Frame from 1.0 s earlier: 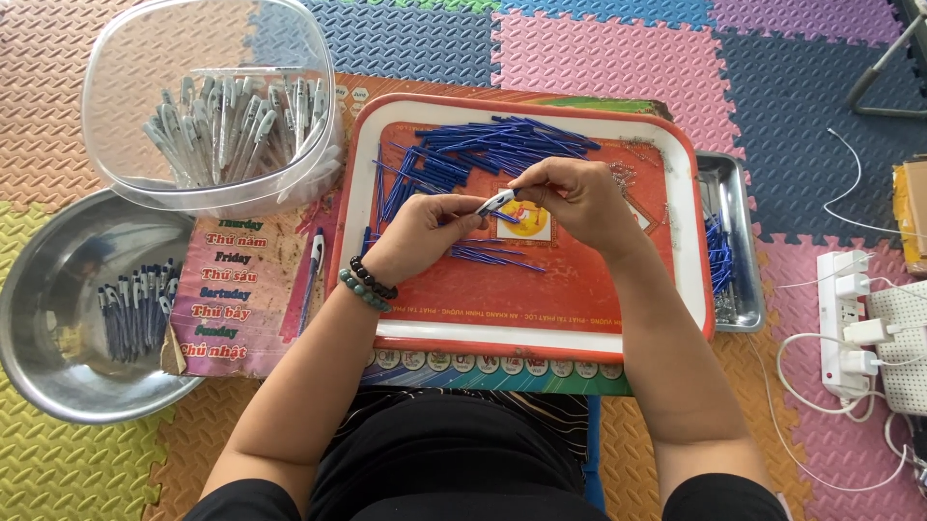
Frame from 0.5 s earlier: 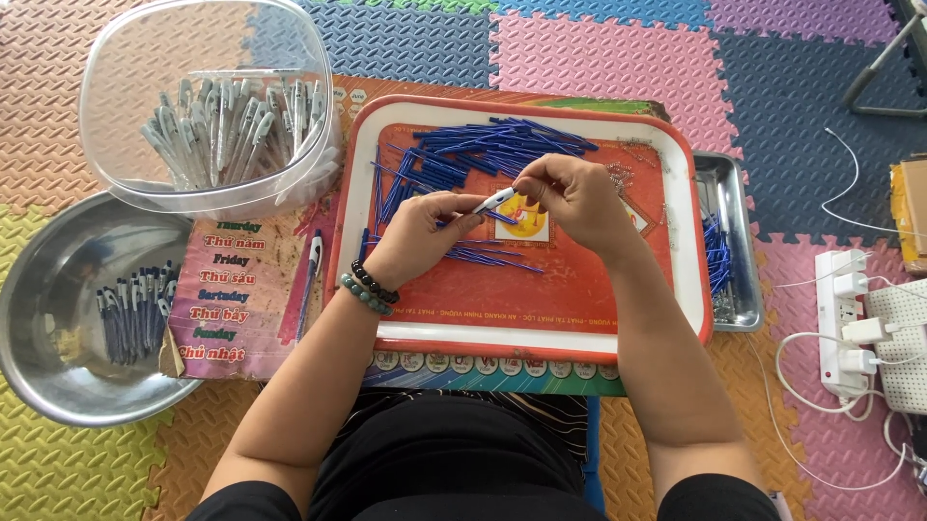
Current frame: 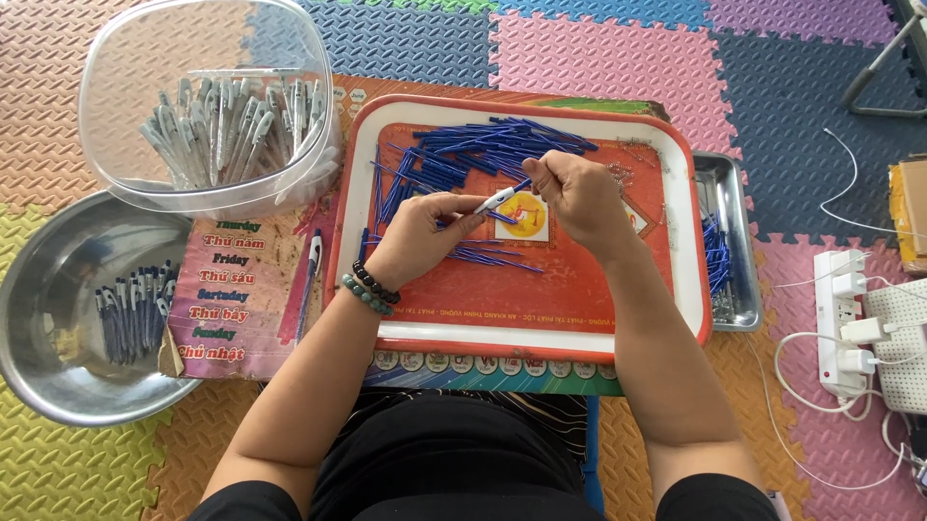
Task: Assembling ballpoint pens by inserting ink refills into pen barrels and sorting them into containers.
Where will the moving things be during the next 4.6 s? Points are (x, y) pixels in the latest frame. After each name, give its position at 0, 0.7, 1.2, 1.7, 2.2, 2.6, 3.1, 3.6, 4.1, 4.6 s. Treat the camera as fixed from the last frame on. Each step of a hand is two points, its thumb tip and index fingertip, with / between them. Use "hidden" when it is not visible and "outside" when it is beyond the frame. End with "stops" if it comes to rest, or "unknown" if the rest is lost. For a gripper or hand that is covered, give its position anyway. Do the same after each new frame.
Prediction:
white and clear pen with blue refill: (479, 208) (480, 208) (460, 204) (299, 265) (303, 284) stops
white and clear pen barrel: hidden hidden hidden hidden hidden hidden hidden (505, 210) (497, 211) (455, 178)
small metal spring: hidden hidden hidden hidden hidden hidden hidden (541, 158) (524, 166) hidden
left hand: (478, 219)/(485, 201) (480, 218)/(487, 198) (463, 212)/(468, 191) (304, 265)/(300, 252) (235, 142)/(239, 139) (263, 157)/(261, 147) (279, 38)/(276, 8) (502, 226)/(512, 191) (494, 225)/(502, 190) (458, 189)/(454, 155)
right hand: (530, 163)/(538, 190) (515, 179)/(517, 190) (557, 151)/(554, 157) (576, 190)/(576, 186) (579, 191)/(582, 186) (577, 184)/(575, 181) (548, 171)/(548, 158) (547, 153)/(561, 141) (529, 167)/(526, 165) (512, 222)/(518, 217)

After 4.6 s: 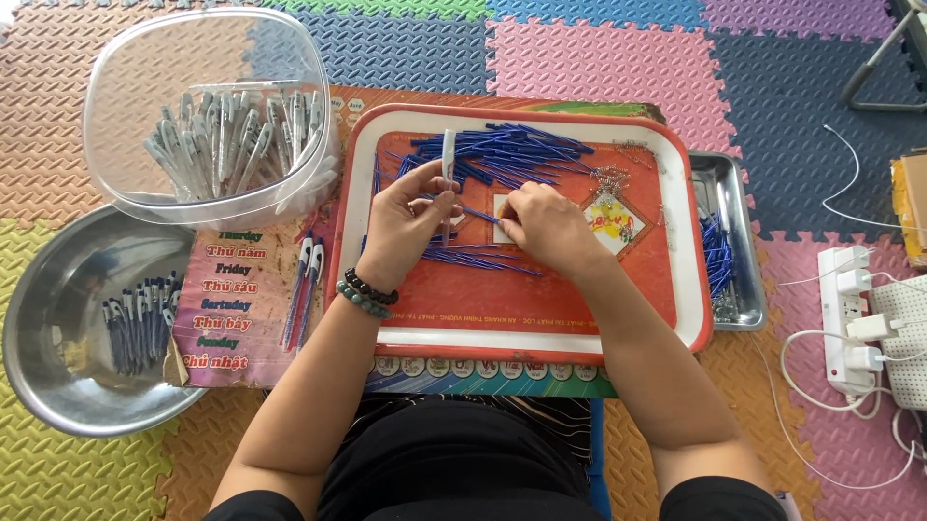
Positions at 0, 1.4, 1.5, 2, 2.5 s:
white and clear pen barrel: (448, 182) (481, 216) (481, 216) (375, 144) (362, 146)
left hand: (451, 193)/(446, 159) (469, 236)/(485, 204) (469, 235)/(485, 204) (375, 156)/(372, 121) (364, 158)/(353, 121)
right hand: (505, 225)/(512, 220) (612, 115)/(601, 128) (605, 118)/(597, 129) (438, 193)/(419, 176) (391, 252)/(385, 237)

